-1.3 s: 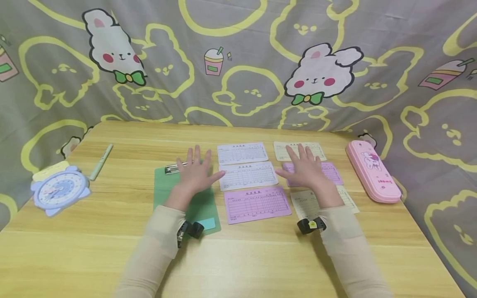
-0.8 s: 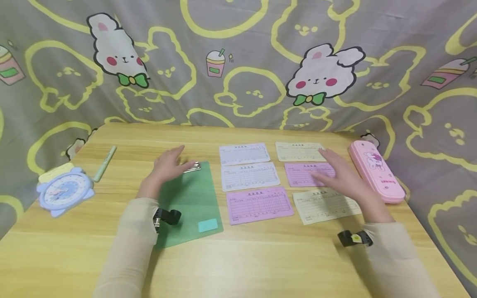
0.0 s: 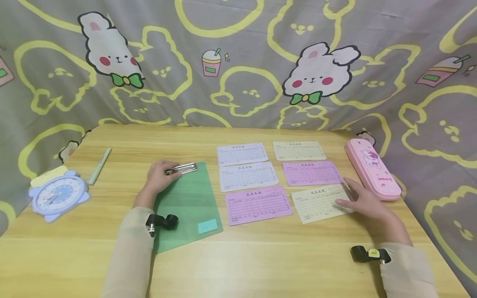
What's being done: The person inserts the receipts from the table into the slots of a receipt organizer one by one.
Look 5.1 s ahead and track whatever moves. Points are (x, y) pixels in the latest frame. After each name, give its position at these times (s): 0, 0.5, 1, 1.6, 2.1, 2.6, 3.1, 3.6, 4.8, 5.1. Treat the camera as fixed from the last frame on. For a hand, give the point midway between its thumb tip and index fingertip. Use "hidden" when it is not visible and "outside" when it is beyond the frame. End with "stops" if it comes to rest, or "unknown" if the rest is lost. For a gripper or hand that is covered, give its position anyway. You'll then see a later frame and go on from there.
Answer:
pale yellow receipt: (323, 204) (322, 203) (325, 201) (328, 202) (324, 204) (324, 193) (296, 173) (240, 173) (183, 185) (183, 183)
right hand: (343, 190) (342, 197) (343, 199) (346, 193) (348, 196) (352, 187) (325, 166) (267, 165) (204, 181) (203, 180)

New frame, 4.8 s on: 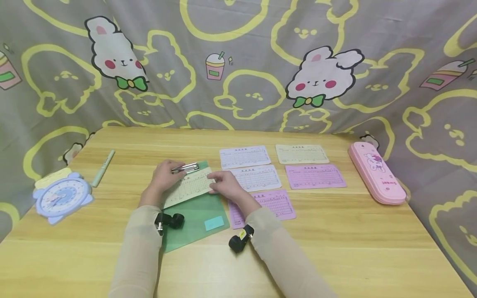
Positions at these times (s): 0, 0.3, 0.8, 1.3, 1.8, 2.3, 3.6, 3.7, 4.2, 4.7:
right hand: (207, 183) (206, 182) (205, 181) (204, 178) (204, 176) (204, 176) (276, 180) (281, 182) (286, 197) unknown

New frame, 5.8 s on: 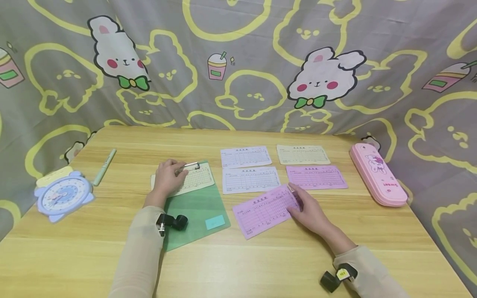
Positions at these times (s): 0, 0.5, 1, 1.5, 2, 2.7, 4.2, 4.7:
pink receipt: (266, 212) (264, 213) (262, 216) (253, 191) (229, 181) (195, 190) (185, 184) (185, 183)
right hand: (290, 198) (289, 202) (283, 193) (273, 165) (250, 160) (218, 176) (206, 178) (205, 175)

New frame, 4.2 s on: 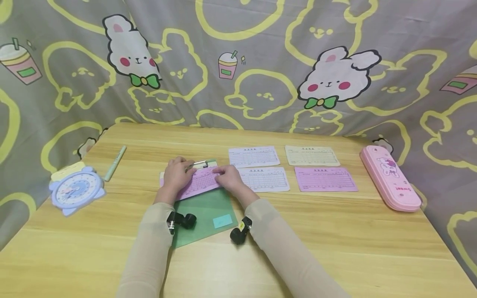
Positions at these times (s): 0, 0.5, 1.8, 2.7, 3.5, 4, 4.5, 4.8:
right hand: (214, 176) (213, 174) (213, 169) (220, 173) (272, 167) (276, 173) stops

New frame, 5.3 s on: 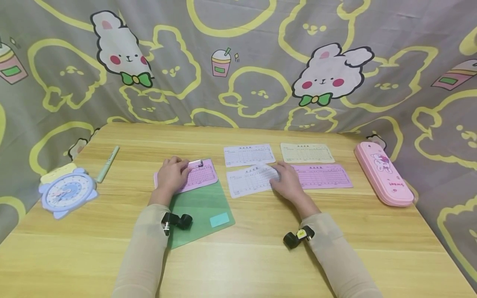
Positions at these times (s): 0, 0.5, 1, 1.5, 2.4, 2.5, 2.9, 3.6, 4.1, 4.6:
white receipt: (253, 180) (252, 188) (252, 188) (252, 187) (255, 185) (255, 184) (259, 178) (224, 184) (203, 187) (193, 186)
right hand: (273, 174) (271, 175) (270, 179) (269, 178) (278, 173) (279, 173) (281, 165) (246, 168) (226, 175) (212, 176)

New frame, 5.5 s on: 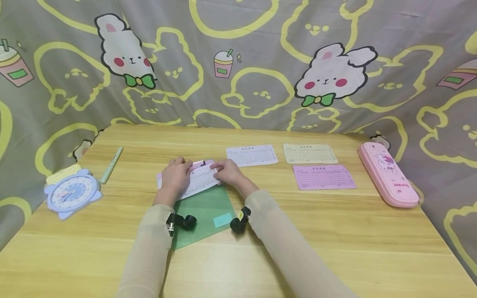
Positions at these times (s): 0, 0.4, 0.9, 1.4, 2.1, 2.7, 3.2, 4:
right hand: (211, 174) (212, 173) (212, 173) (211, 171) (211, 169) (213, 169) (221, 174) (311, 159)

